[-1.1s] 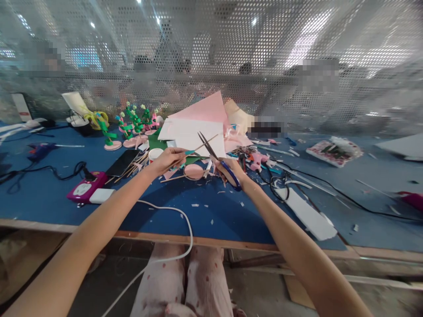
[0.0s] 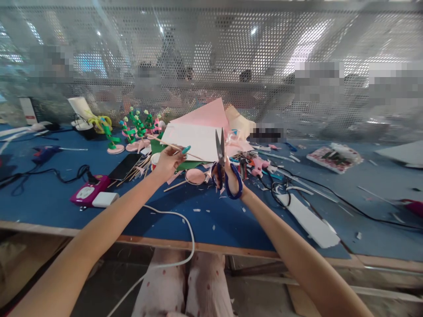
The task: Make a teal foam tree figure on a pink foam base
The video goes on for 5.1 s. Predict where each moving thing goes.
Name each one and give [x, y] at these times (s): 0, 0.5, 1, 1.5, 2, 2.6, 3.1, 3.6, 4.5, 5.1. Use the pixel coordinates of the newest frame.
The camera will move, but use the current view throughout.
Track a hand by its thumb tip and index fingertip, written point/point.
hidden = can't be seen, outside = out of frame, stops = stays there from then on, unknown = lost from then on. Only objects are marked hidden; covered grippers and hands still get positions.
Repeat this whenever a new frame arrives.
blue-handled scissors: [222, 161] [209, 163] [209, 163] [211, 161] [217, 163] [213, 163] [212, 162] [215, 160] [218, 165] [219, 165]
thin wooden skewer: [184, 154] [186, 150] [194, 156] [196, 154] [195, 160] [195, 165] [199, 154] [202, 154] [202, 152] [205, 156]
small teal foam piece: [186, 150] [186, 148] [195, 158] [194, 159] [174, 137] [198, 166] hidden hidden hidden hidden
left hand: [187, 152]/[179, 151] [186, 152]/[179, 154] [195, 160]/[188, 159] [194, 161]/[191, 154] [178, 139]/[190, 146] [200, 169]/[202, 158] [195, 165]/[199, 156] [194, 164]/[197, 157] stops
right hand: [227, 158]/[214, 173] [208, 171]/[208, 177] [209, 170]/[210, 179] [209, 168]/[211, 179] [214, 166]/[224, 168] [210, 168]/[222, 168] [209, 171]/[216, 169] [214, 164]/[214, 175] [211, 168]/[216, 178] [217, 172]/[218, 175]

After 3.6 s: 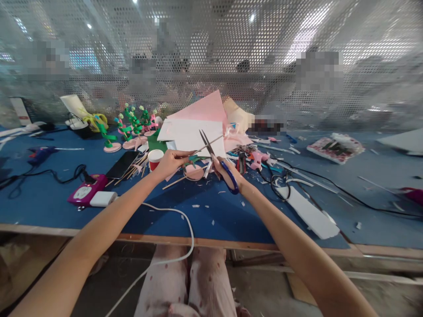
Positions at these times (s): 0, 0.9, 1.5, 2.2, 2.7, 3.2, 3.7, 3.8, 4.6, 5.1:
right hand: [212, 159]/[213, 170] [210, 164]/[215, 173] [216, 167]/[217, 170] [212, 167]/[217, 164] [212, 165]/[216, 168] [209, 165]/[217, 163] [205, 167]/[217, 178] [206, 168]/[217, 179] [209, 163]/[217, 174] [210, 165]/[215, 174]

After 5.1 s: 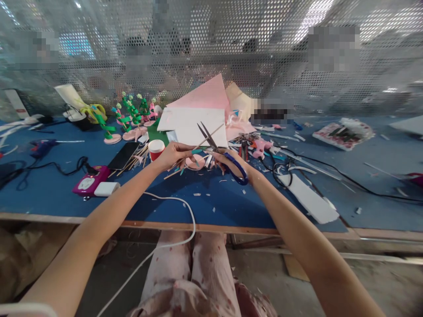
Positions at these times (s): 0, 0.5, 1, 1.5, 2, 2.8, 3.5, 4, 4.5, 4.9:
left hand: [196, 153]/[200, 148] [194, 150]/[198, 148] [196, 155]/[200, 155] [194, 151]/[197, 151] [191, 149]/[195, 148] [192, 152]/[197, 150] [196, 155]/[197, 160] [193, 151]/[199, 149] [195, 157]/[202, 153] [193, 157]/[200, 154]
right hand: [211, 154]/[216, 163] [207, 154]/[219, 165] [209, 156]/[216, 165] [209, 155]/[216, 164] [211, 154]/[215, 159] [211, 158]/[214, 155] [212, 155]/[217, 152] stops

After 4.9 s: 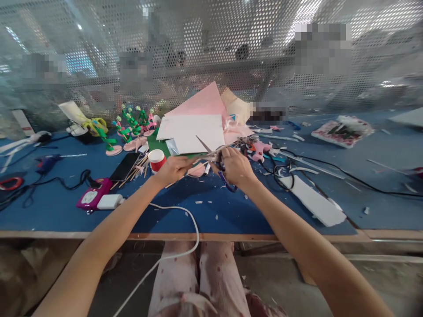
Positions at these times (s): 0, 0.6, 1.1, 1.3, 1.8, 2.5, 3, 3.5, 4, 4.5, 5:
thin wooden skewer: [202, 156] [200, 154] [197, 147] [198, 151] [201, 153] stops
left hand: [192, 165]/[199, 162] [191, 163]/[198, 157] [186, 157]/[192, 153] [188, 161]/[195, 159] [190, 163]/[197, 158] stops

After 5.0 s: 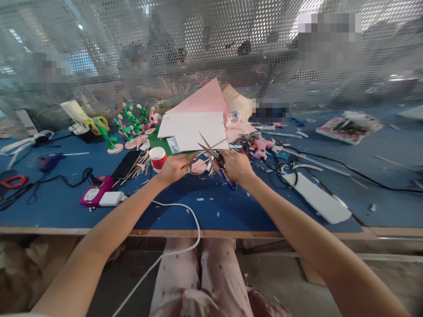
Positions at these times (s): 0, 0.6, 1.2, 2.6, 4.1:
left hand: [192, 162]/[199, 154] [196, 160]/[201, 157] [197, 161]/[200, 158] [196, 160]/[201, 158] [200, 162]/[206, 162]

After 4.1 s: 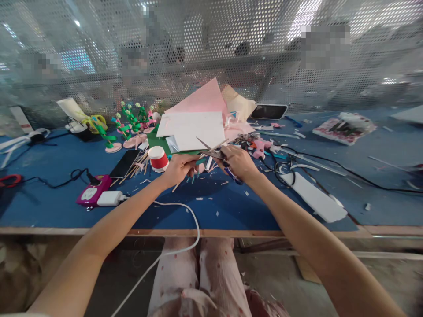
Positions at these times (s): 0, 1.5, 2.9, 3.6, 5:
thin wooden skewer: [205, 154] [203, 152] [201, 153] [201, 152] [195, 146]
left hand: [199, 162]/[205, 161] [194, 160]/[201, 156] [196, 159]/[204, 159] [193, 158]/[197, 154] [187, 153]/[190, 152]
right hand: [219, 157]/[219, 158] [215, 158]/[219, 158] [214, 159]/[221, 158] stops

